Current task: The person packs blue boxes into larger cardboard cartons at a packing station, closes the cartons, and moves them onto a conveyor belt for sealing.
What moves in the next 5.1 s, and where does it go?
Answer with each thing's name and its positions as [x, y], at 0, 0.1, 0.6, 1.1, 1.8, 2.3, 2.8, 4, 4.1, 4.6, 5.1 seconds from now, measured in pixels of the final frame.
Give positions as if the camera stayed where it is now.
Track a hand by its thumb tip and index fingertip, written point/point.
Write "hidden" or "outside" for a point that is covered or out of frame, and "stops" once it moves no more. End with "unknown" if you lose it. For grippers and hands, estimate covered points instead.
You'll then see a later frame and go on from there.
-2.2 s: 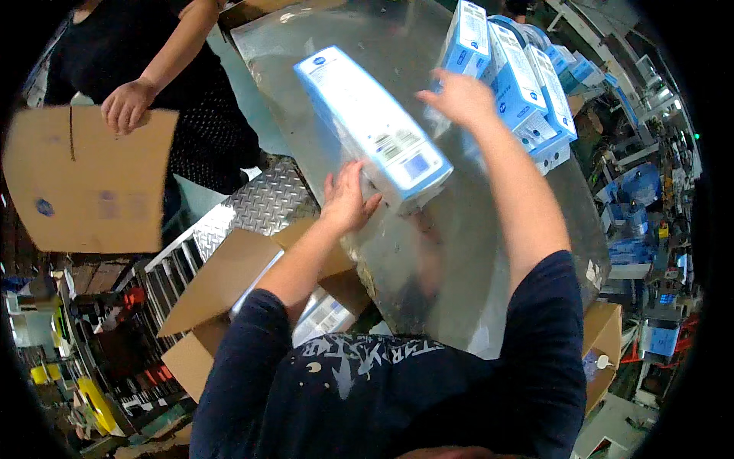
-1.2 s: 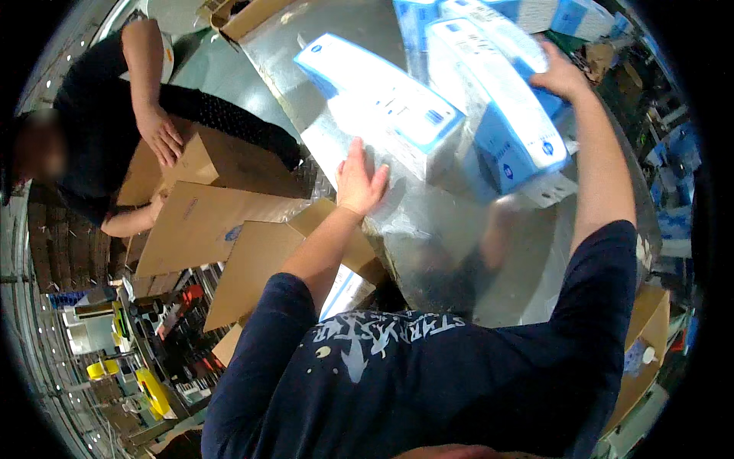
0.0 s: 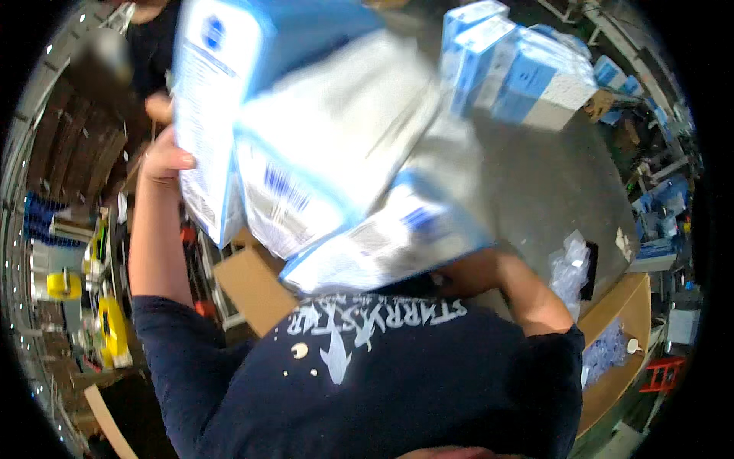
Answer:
blue and white tissue pack: [218, 109] [266, 193] [301, 226] [310, 232] hidden hidden hidden hidden hidden hidden hidden
blue and white tissue pack: [327, 155] [310, 236] [311, 257] [319, 266] [292, 256] hidden hidden hidden hidden hidden hidden
blue and white tissue pack: [384, 243] [339, 273] [321, 295] [329, 301] hidden hidden hidden hidden hidden hidden hidden
brown cardboard carton: [258, 281] [258, 281] [293, 267] [295, 277] [275, 268] [205, 249] [160, 273] [136, 338] hidden hidden hidden
left hand: [191, 164]/[227, 125] [240, 218]/[247, 192] [228, 274]/[217, 268] [280, 339]/[284, 302] [265, 279]/[245, 266] [210, 241]/[197, 230] [181, 259]/[165, 251] [136, 427]/[131, 425] [131, 427]/[125, 425] [112, 425]/[116, 428] unknown
right hand: [439, 297]/[419, 280] [434, 285]/[416, 275] [373, 242]/[376, 224] [411, 227]/[419, 214] [344, 222]/[342, 217] [277, 225]/[286, 205] [192, 250]/[188, 232] [377, 259]/[376, 258] [392, 256]/[386, 254] [367, 236]/[364, 232] [366, 242]/[363, 236]

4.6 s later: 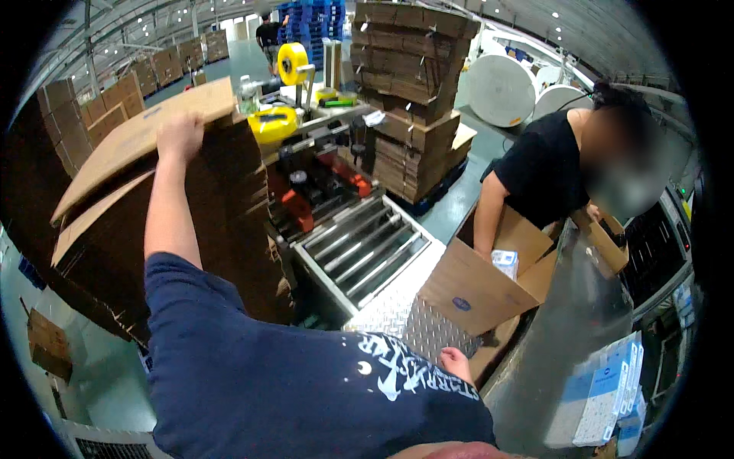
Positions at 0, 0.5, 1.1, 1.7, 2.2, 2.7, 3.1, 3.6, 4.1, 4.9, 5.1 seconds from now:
brown cardboard carton: [143, 138] [138, 99] [419, 176] [442, 270] [436, 272] [416, 292] [451, 320] [392, 264] [416, 327] [423, 323] [452, 314]
left hand: [201, 123]/[194, 127] [170, 54]/[165, 52] [351, 52]/[351, 64] [420, 214]/[409, 209] [398, 289]/[385, 265] [397, 301]/[409, 256] [396, 280]/[391, 273] [392, 249]/[408, 246] [365, 306]/[380, 277] [439, 323]/[439, 318] [479, 367]/[492, 373]
right hand: [441, 356]/[441, 352] [435, 357]/[437, 353] [487, 290]/[499, 273] [469, 318]/[479, 323] [411, 314]/[413, 308] [472, 252]/[482, 232] [518, 347]/[521, 342] [493, 308]/[486, 293] [470, 383]/[490, 377] [585, 428]/[600, 424] [579, 434]/[596, 430]

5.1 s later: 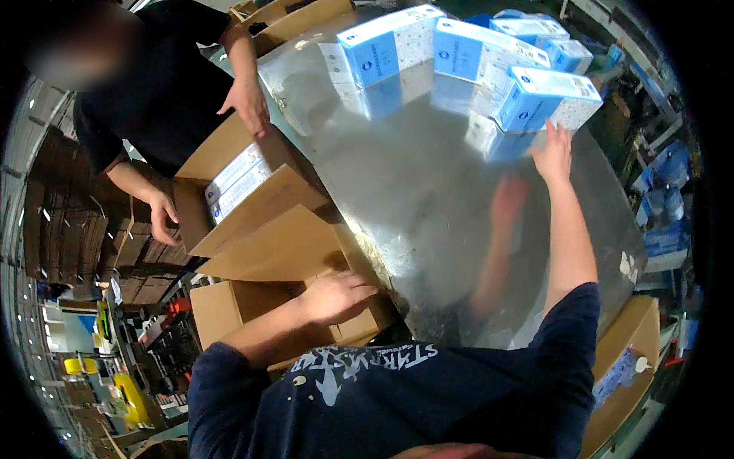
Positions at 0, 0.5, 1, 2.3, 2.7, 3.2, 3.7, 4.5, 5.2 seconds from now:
blue and white tissue pack: [548, 100] [530, 107] [457, 140] [383, 225] [339, 219] [239, 195] [281, 310] [286, 295] [286, 295]
blue and white tissue pack: [484, 53] [484, 53] [451, 55] [457, 245] [429, 272] [343, 276] [296, 341] [304, 315] [304, 315]
blue and white tissue pack: [528, 31] [528, 31] [528, 31] [514, 243] [536, 266] [519, 396] [313, 362] [313, 334] [313, 334]
left hand: [355, 302]/[371, 285] [407, 254]/[409, 221] [410, 255]/[410, 221] [351, 249]/[363, 241] [361, 289]/[368, 245] [281, 321]/[283, 273] [272, 310]/[273, 294] [365, 318]/[356, 294] [312, 301]/[311, 302]
right hand: [538, 149]/[548, 122] [477, 115]/[475, 82] [451, 83]/[475, 59] [507, 251]/[516, 200] [514, 294]/[524, 230] [455, 322]/[457, 281] [364, 395]/[355, 366] [530, 296]/[536, 272] [406, 274]/[399, 247]

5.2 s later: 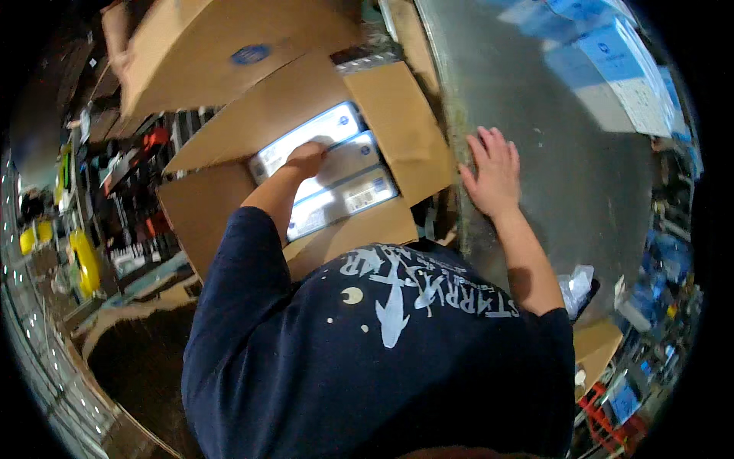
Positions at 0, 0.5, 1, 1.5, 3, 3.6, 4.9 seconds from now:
brown cardboard carton: [310, 166] [310, 166] [310, 166] [310, 166] [310, 166] [310, 166] [269, 212]
blue and white tissue pack: [619, 75] [619, 75] [619, 75] [619, 75] [565, 44] [516, 104] [255, 176]
blue and white tissue pack: hidden [651, 63] [651, 63] [645, 74] [622, 82] [577, 164] [218, 252]
blue and white tissue pack: hidden hidden hidden hidden [642, 109] [602, 197] [289, 251]
left hand: [324, 157]/[322, 157] [340, 144]/[341, 136] [482, 94]/[490, 61] unknown
right hand: [467, 169]/[474, 138] [483, 148]/[483, 129] [641, 111]/[657, 100] [651, 120]/[665, 126] [621, 88]/[637, 82] [597, 199]/[579, 179] [412, 204]/[441, 164]

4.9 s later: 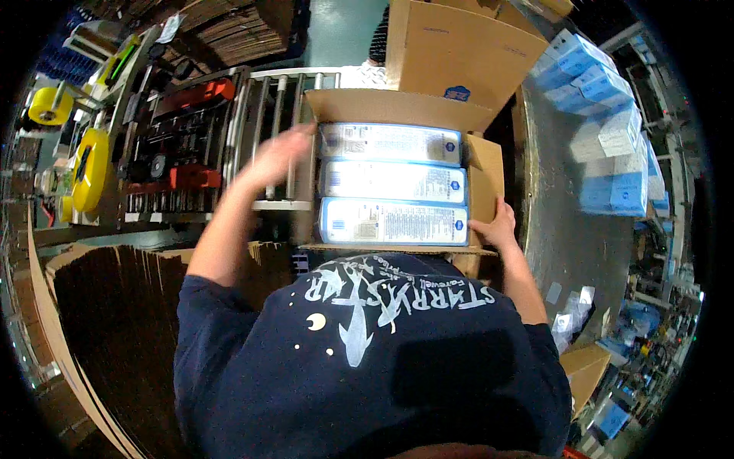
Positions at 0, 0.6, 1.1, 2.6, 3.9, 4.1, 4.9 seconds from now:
brown cardboard carton: [396, 178] [409, 186] [364, 153] [23, 239] stops
brown cardboard carton: hidden [68, 350] [68, 350] [68, 350] [367, 148] [402, 209] [399, 135]
left hand: [311, 150]/[315, 132] [357, 202]/[345, 153] [328, 135]/[329, 130] [210, 159]/[198, 148] [256, 35]/[249, 35] [330, 80]/[300, 46] [338, 260]/[372, 216]
right hand: [477, 220]/[503, 194] [457, 149]/[457, 126] [446, 169]/[450, 162] [427, 219]/[427, 215] [498, 226]/[466, 172] [496, 208]/[469, 170] [434, 179]/[422, 157]

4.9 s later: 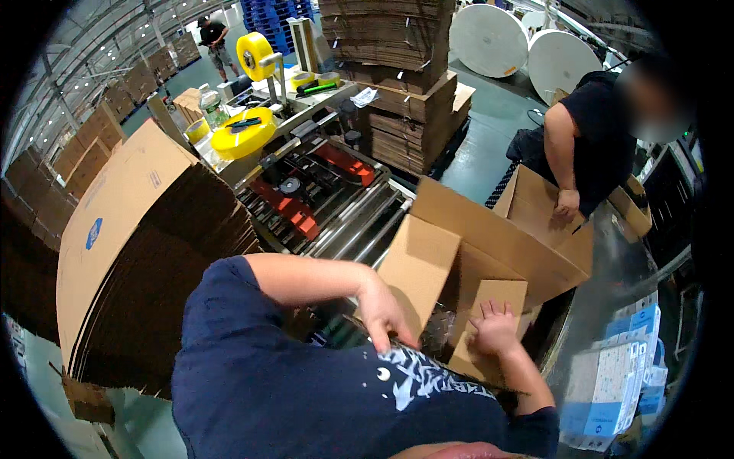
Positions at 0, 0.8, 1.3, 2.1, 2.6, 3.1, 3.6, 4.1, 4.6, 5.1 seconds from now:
brown cardboard carton: [470, 287] [479, 307] [477, 288] [473, 322] [489, 329] stops
left hand: [382, 343]/[418, 332] [395, 302]/[392, 309] [429, 321]/[449, 310] [393, 312]/[395, 291] [418, 322]/[417, 301] [423, 324]/[423, 304] [458, 233]/[463, 223] [385, 308]/[393, 296] [381, 322]/[391, 310] [381, 313]/[391, 298]
right hand: [471, 336]/[472, 316] [555, 345]/[556, 336] [523, 331]/[540, 299] [487, 383]/[503, 363] [506, 394]/[515, 381] stops

